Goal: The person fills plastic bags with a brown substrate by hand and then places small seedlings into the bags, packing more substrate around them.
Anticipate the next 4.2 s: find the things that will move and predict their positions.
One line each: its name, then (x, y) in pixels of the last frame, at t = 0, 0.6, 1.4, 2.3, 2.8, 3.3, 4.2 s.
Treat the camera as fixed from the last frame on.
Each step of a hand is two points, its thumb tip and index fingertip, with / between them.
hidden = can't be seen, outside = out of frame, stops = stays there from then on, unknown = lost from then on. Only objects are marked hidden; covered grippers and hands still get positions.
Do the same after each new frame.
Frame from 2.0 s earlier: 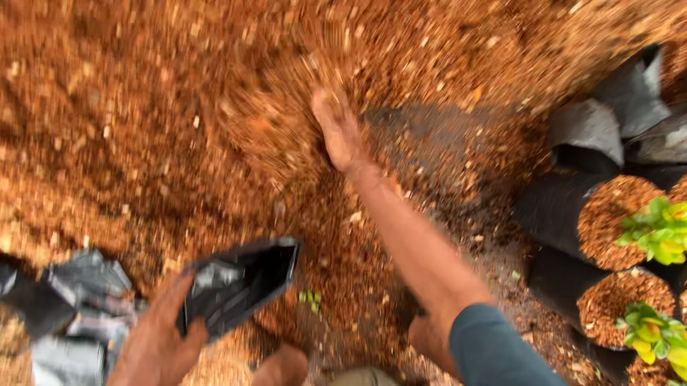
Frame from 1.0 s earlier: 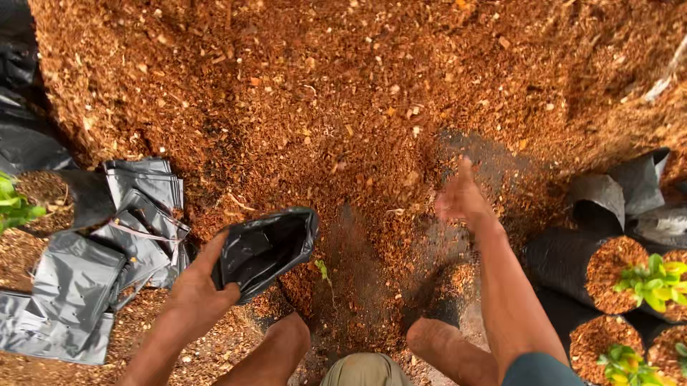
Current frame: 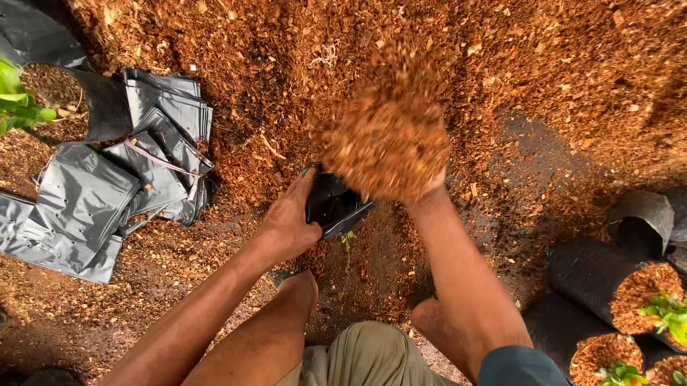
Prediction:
large black plastic grow bag: (335, 206) (348, 198) (342, 197) (344, 197) (341, 219) (341, 197) (350, 191)
left hand: (305, 229)/(304, 167) (290, 240)/(318, 187) (303, 251)/(328, 197) (315, 233)/(304, 168) (310, 231)/(289, 180) (302, 225)/(310, 182) (293, 212)/(289, 170)
right hand: (434, 113)/(396, 107) (394, 171)/(391, 176) (377, 161)/(380, 166) (417, 53)/(404, 77) (377, 130)/(352, 133) (336, 226)/(336, 230) (444, 168)/(441, 157)

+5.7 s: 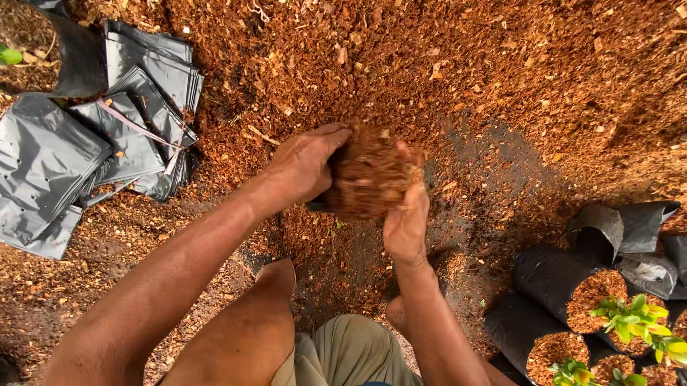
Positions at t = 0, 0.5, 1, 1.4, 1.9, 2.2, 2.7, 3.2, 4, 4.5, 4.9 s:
large black plastic grow bag: (335, 180) (335, 162) (342, 186) (342, 186) (334, 198) (333, 193) (331, 201) (336, 199) (345, 205) (334, 198) (332, 194)
left hand: (315, 166)/(347, 131) (301, 165)/(332, 141) (285, 211)/(287, 158) (286, 192)/(291, 149) (270, 218)/(282, 171) (279, 206)/(277, 183) (295, 186)/(294, 174) (302, 199)/(282, 176) (285, 202)/(287, 158) (269, 205)/(282, 175) (302, 181)/(308, 174)
right hand: (415, 184)/(395, 159) (318, 187)/(312, 184) (392, 181)/(391, 176) (383, 203)/(395, 211) (381, 216)/(381, 212) (378, 215)/(378, 176) (365, 211)/(362, 197) (374, 215)/(384, 180) (390, 217)/(401, 216) (394, 214)/(395, 212) (364, 176)/(358, 168)

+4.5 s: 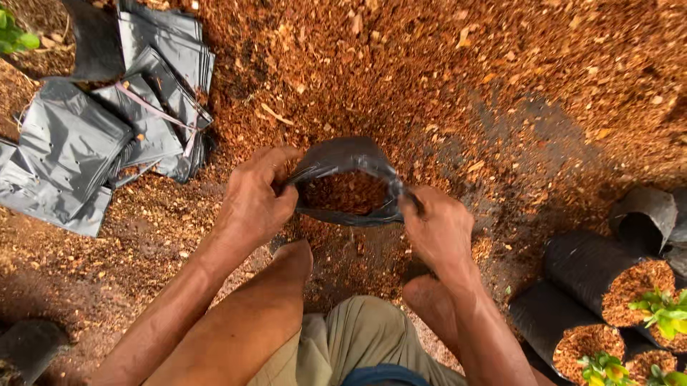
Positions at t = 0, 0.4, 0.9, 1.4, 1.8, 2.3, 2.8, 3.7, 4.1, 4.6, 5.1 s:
large black plastic grow bag: (346, 183) (344, 180) (347, 185) (352, 181) (354, 187) (346, 191) (340, 186) (364, 175) (349, 181) (350, 192) (349, 180)
left hand: (280, 190)/(293, 160) (312, 166)/(318, 159) (311, 165)/(311, 159) (326, 197)/(322, 176) (302, 195)/(320, 154) (310, 193)/(338, 143) (304, 196)/(291, 142) (317, 162)/(326, 167) (309, 224)/(298, 175) (307, 208)/(314, 161) (301, 182)/(318, 137)
right hand: (408, 200)/(409, 198) (377, 161)/(371, 152) (419, 143)/(410, 139) (411, 28)/(407, 57) (438, 70)/(404, 53) (362, 215)/(347, 196) (363, 191)/(372, 174) (354, 200)/(358, 201) (389, 165)/(409, 143) (395, 182)/(402, 189) (341, 222)/(324, 196)

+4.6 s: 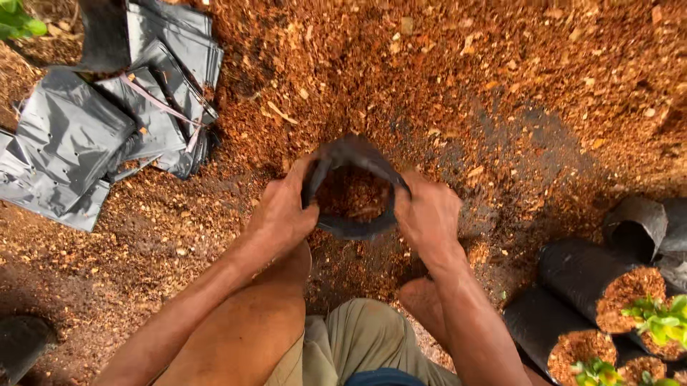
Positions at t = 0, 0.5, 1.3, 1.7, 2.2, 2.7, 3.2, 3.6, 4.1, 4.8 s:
large black plastic grow bag: (352, 189) (353, 176) (347, 179) (348, 178) (349, 178) (348, 181) (344, 174) (344, 179) (356, 179) (373, 137)
left hand: (308, 203)/(318, 155) (304, 176)/(323, 131) (292, 189)/(297, 156) (290, 184)/(297, 153) (302, 188)/(304, 155) (307, 209)/(297, 162) (304, 209)/(290, 153) (298, 215)/(283, 161) (334, 223)/(305, 158) (111, 308)/(66, 304)
right hand: (397, 180)/(403, 187) (342, 218)/(326, 191) (374, 217)/(357, 201) (353, 197)/(340, 189) (335, 203)/(322, 192) (376, 166)/(400, 126) (372, 214)/(351, 196) (338, 196)/(328, 187) (340, 195)/(339, 182) (385, 143)/(384, 122)

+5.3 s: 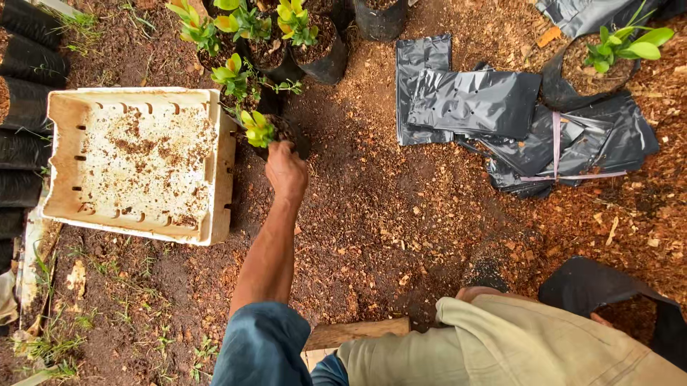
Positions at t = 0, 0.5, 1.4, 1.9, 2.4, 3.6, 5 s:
large black plastic grow bag: (614, 306) (640, 308) (655, 332) (655, 324) (653, 377) stops
seedling in small black bag: (274, 134) (404, 266) (394, 268) (394, 268) (394, 268) hidden hidden
green seedling with root ball: (306, 34) (306, 34) (310, 67) (412, 124) (638, 271) outside outside
small black seedling bag: (322, 56) (322, 56) (324, 72) (413, 164) (578, 312) outside outside
left hand: (290, 156)/(291, 148) (381, 294)/(396, 290) (322, 102)/(323, 90) (392, 174)/(392, 172) outside outside outside
right hand: (614, 300)/(616, 294) (625, 299)/(633, 293) (630, 327)/(660, 320) (608, 337)/(636, 323) outside/(675, 367) outside outside

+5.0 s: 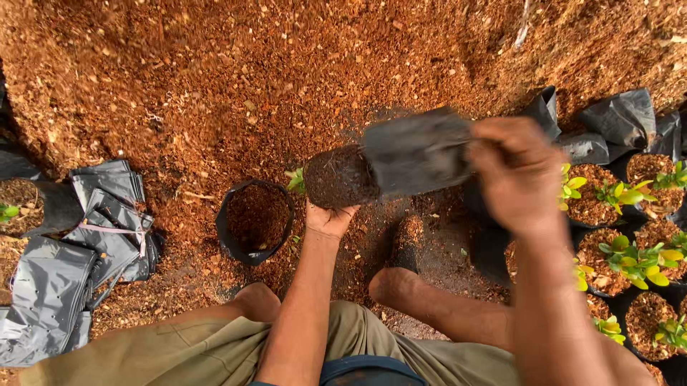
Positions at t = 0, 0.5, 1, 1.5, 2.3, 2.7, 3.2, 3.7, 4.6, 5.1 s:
large black plastic grow bag: (255, 220) (255, 220) (255, 220) (277, 215) (268, 215) (276, 211) stops
green seedling with root ball: (331, 178) (312, 172) (249, 213) (268, 210) (270, 210) (277, 210) (271, 219) stops
left hand: (317, 175)/(335, 164) (291, 172)/(304, 161) (256, 207)/(256, 198) (269, 216)/(261, 195) (260, 207)/(242, 201) (270, 190)/(249, 184) (252, 193)/(253, 179) (271, 182)/(263, 181) (261, 178)/(262, 170) (256, 190)/(261, 179)
right hand: (473, 147)/(474, 131) (424, 150)/(408, 121) (291, 172)/(272, 181) (290, 206)/(283, 181) (279, 242)/(270, 185) (295, 233)/(276, 193) (291, 206)/(283, 183) (304, 217)/(279, 195) (295, 200)/(281, 191) (289, 196)/(266, 188)

